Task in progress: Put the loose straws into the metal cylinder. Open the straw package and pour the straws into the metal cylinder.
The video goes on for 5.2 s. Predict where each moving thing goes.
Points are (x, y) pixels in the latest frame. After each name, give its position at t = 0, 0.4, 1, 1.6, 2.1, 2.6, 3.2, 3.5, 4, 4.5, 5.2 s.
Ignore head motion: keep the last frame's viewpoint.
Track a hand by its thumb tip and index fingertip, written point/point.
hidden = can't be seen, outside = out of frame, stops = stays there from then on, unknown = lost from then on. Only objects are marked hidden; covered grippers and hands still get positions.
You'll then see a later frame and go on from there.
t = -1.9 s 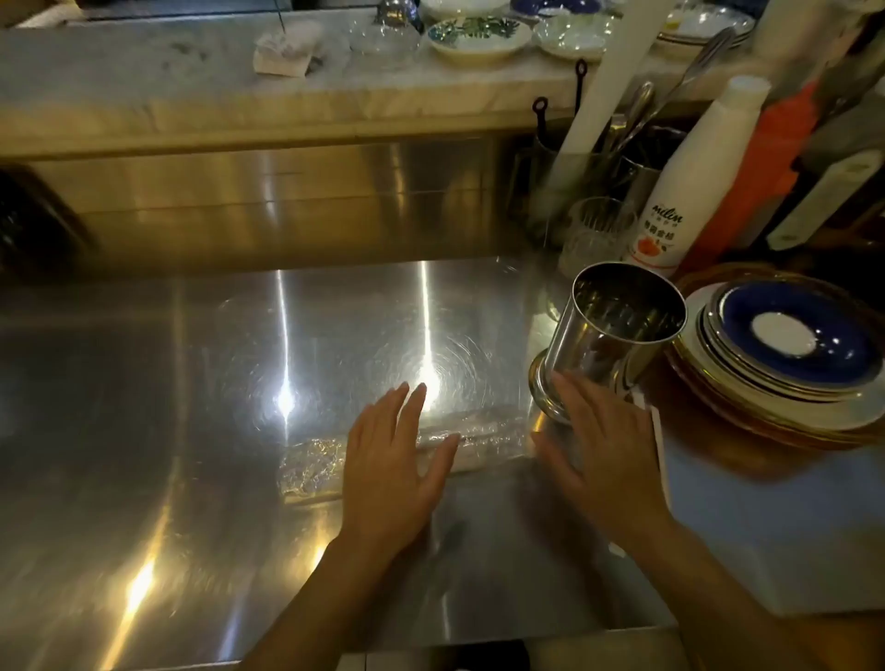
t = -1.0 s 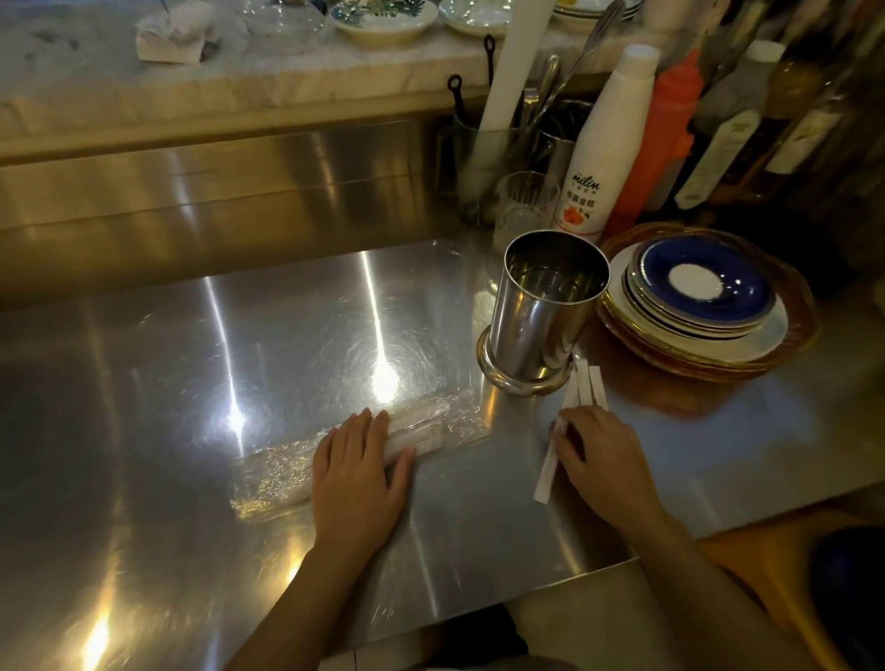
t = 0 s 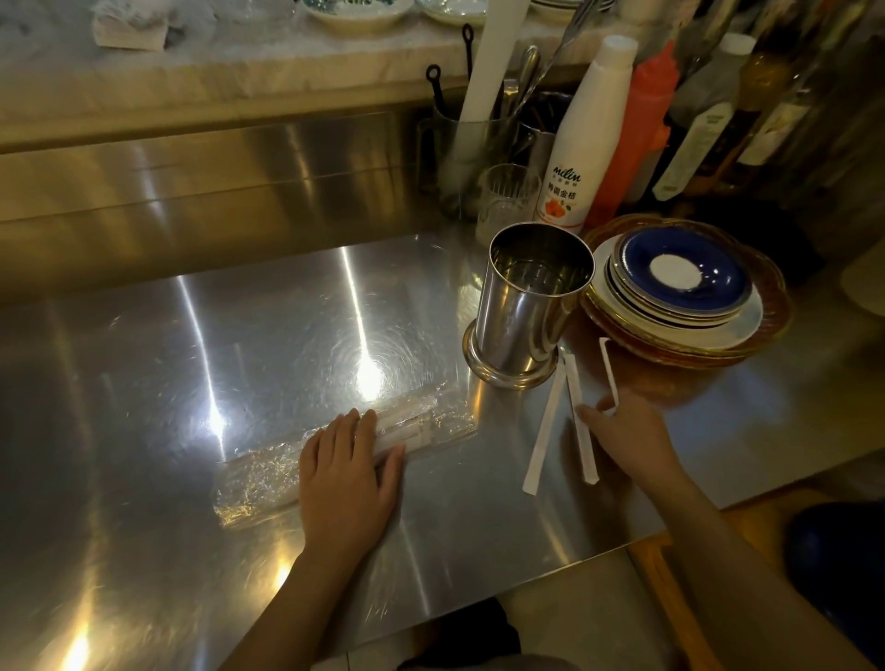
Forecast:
white paper-wrapped straw: (546, 426) (546, 426) (546, 426) (546, 426) (546, 426) (545, 432) (541, 438) (530, 315) (578, 242) (535, 261) hidden
white paper-wrapped straw: (614, 394) (608, 397) (684, 350) (578, 208) (511, 262) stops
white paper-wrapped straw: (581, 419) (603, 425) (664, 369) (572, 219) hidden hidden hidden hidden hidden hidden hidden
right hand: (578, 405)/(589, 413) (584, 416)/(593, 429) (650, 349)/(626, 364) (542, 218)/(551, 222) (538, 213)/(542, 215) (556, 421)/(536, 396) (527, 445)/(529, 434) (517, 305)/(517, 314) (571, 222)/(578, 216) (553, 201)/(566, 198) (386, 437)/(375, 395)

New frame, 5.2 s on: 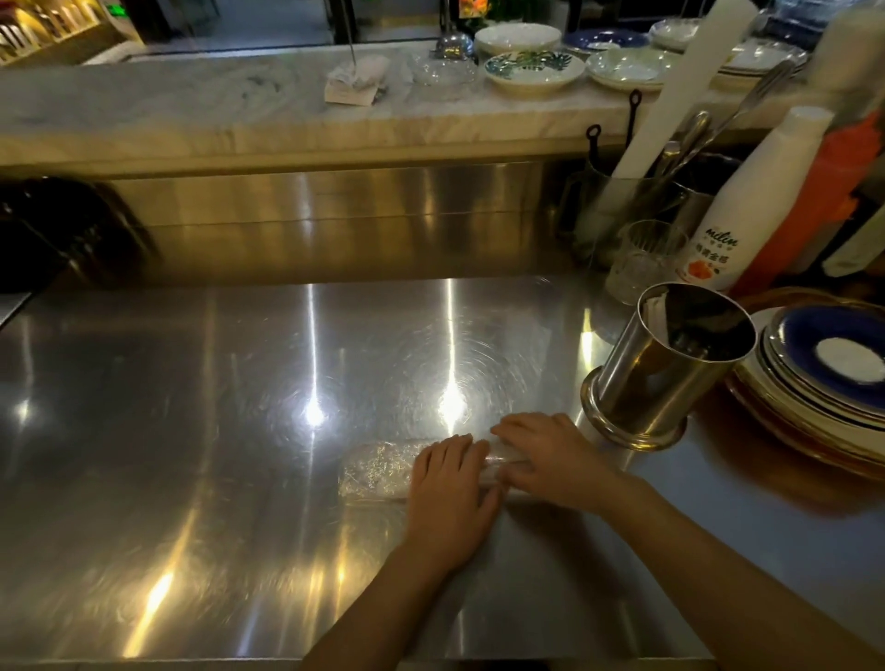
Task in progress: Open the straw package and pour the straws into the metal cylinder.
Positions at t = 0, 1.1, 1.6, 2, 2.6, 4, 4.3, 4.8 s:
clear plastic straw wrapping: (456, 470) (459, 469) (452, 481) (450, 455) (444, 432) (418, 427) (423, 417) (423, 420)
bundle of paper-wrapped straws: (491, 468) (480, 478) (485, 491) (488, 474) (483, 480) (470, 508) (469, 501) (474, 508)
left hand: (501, 475)/(488, 443) (442, 486)/(452, 475) (466, 522)/(454, 479) (469, 499)/(457, 451) (453, 488)/(449, 478) (452, 533)/(450, 486) (469, 537)/(447, 504) (448, 534)/(444, 509)
right hand: (494, 463)/(488, 420) (489, 427)/(490, 423) (474, 453)/(493, 455) (475, 420)/(480, 416) (467, 398)/(477, 413) (454, 363)/(458, 351) (454, 342)/(460, 327) (452, 334)/(454, 311)

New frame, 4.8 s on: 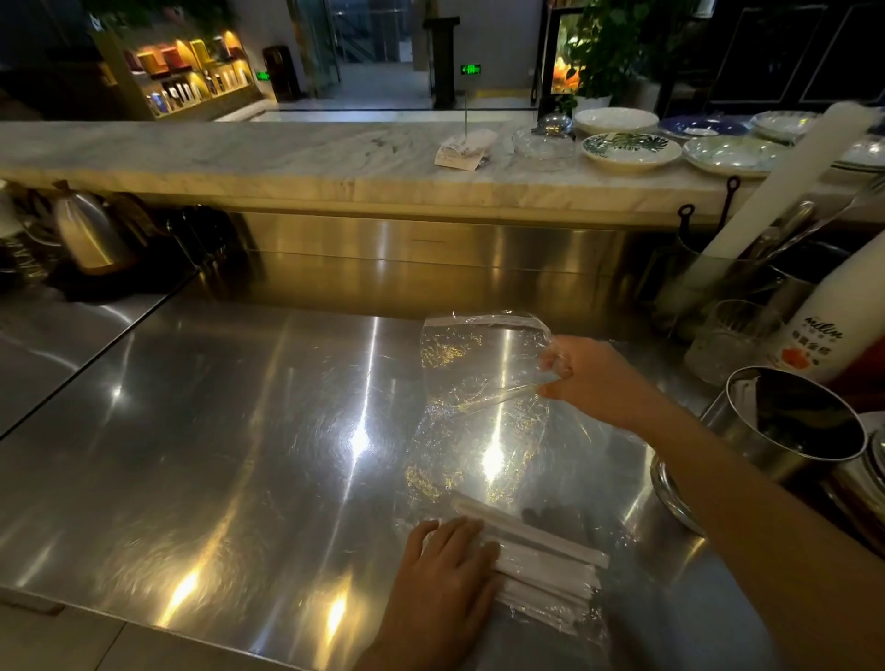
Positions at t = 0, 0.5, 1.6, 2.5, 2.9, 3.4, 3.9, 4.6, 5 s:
clear plastic straw wrapping: (491, 463) (489, 409) (521, 353) (488, 339) (474, 303) (484, 346) (463, 365) (484, 383) (505, 388)
bundle of paper-wrapped straws: (530, 564) (520, 481) (519, 444) (515, 435) (548, 411) (576, 406) (568, 403) (581, 405) (583, 406)
left hand: (501, 586)/(498, 559) (488, 499)/(490, 464) (507, 231)/(493, 236) (607, 284)/(608, 278) (552, 200)/(549, 205) (541, 282)/(540, 276) (489, 243)/(487, 251) (461, 293)/(474, 258) (508, 303)/(525, 281)
right hand: (530, 384)/(533, 363) (529, 355)/(539, 360) (607, 357)/(612, 308) (574, 325)/(576, 325) (578, 356)/(577, 352) (576, 321)/(571, 317) (612, 346)/(606, 346) (603, 322)/(597, 319) (613, 333)/(613, 327)

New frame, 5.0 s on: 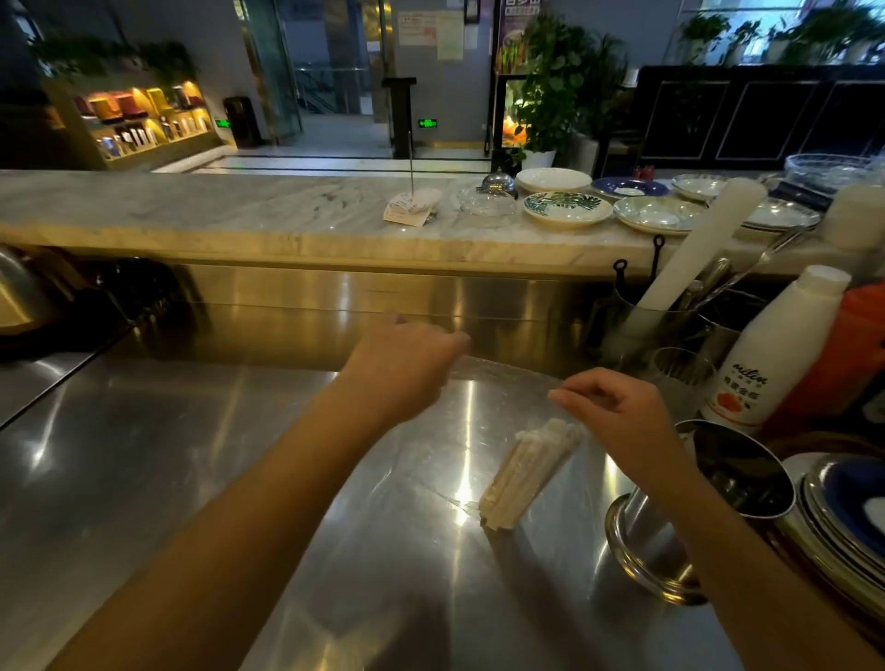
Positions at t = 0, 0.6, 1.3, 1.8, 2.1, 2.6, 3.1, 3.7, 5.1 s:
clear plastic straw wrapping: (449, 457) (445, 443) (466, 423) (475, 413) (466, 436) (464, 429) (457, 427) (492, 415) outside
bundle of paper-wrapped straws: (528, 473) (569, 441) (593, 444) (522, 462) (503, 488) (505, 481) (504, 485) (520, 477) outside
left hand: (450, 367)/(466, 344) (360, 340)/(373, 344) (357, 343)/(371, 346) (361, 334)/(372, 337) (405, 370)/(404, 351) (365, 350)/(377, 349) (547, 370)/(544, 310) (569, 338)/(555, 344) outside
right hand: (554, 395)/(553, 390) (579, 345)/(581, 346) (623, 326)/(624, 322) (636, 332)/(640, 330) (566, 382)/(562, 381) (599, 370)/(595, 367) (601, 367)/(598, 365) (629, 367)/(630, 357) outside

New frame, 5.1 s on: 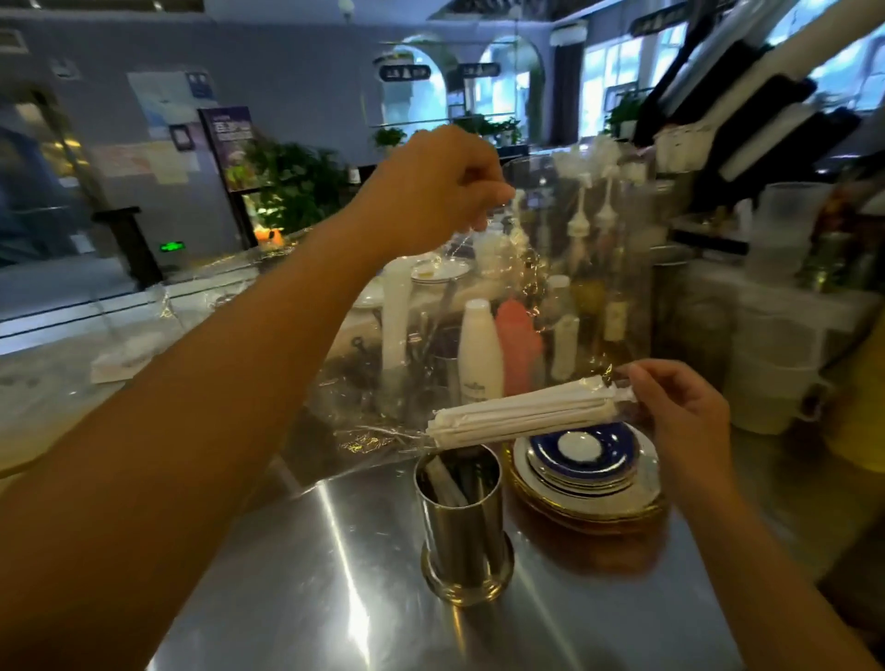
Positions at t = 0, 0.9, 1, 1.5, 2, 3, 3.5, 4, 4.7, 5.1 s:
clear plastic straw wrapping: (463, 311) (608, 326) (593, 330) (511, 341) (480, 334) (451, 347) (406, 333) (401, 336) (370, 355) (372, 363)
bundle of paper-wrapped straws: (526, 414) (698, 426) (690, 422) (606, 412) (558, 416) (528, 410) (496, 393) (485, 399) (455, 415) (446, 430)
left hand: (515, 181)/(498, 197) (665, 173)/(645, 189) (631, 181)/(613, 196) (499, 219)/(498, 233) (443, 239)/(442, 253) (388, 301)/(393, 310) (338, 294)/(347, 304) (326, 301)/(335, 311) (292, 338)/(302, 348) (285, 351)/(295, 352)
right hand: (633, 369)/(621, 366) (863, 375)/(839, 363) (838, 368)/(818, 356) (717, 336)/(709, 326) (666, 318)/(656, 313) (605, 352)/(595, 349) (566, 300)/(557, 304) (547, 275)/(543, 282) (490, 278)/(487, 282) (477, 276)/(478, 290)

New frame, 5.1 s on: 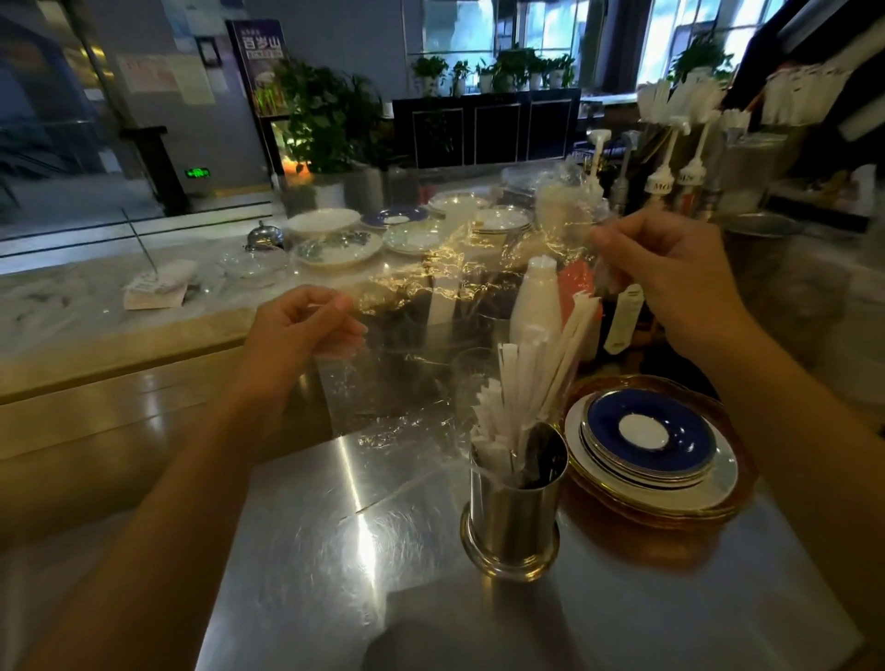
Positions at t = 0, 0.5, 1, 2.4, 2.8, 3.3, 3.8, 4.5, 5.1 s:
clear plastic straw wrapping: (463, 325) (464, 344) (464, 321) (452, 338) (333, 540) outside outside stops
bundle of paper-wrapped straws: (526, 408) (520, 409) (505, 434) (498, 454) (498, 454) (498, 454) (498, 454) (498, 431) (489, 436)
left hand: (344, 298)/(354, 300) (361, 362)/(373, 366) (360, 345)/(368, 350) (281, 268)/(294, 271) (222, 495)/(226, 502) outside (319, 563)/(315, 549) (517, 443)/(486, 414) (502, 434)/(493, 410)
right hand: (592, 228)/(590, 245) (593, 313)/(576, 318) (582, 289)/(575, 299) (600, 212)/(597, 224) (450, 389)/(447, 404) (407, 528)/(409, 535) (382, 494)/(379, 492) (514, 439)/(496, 413) (495, 449)/(480, 412)

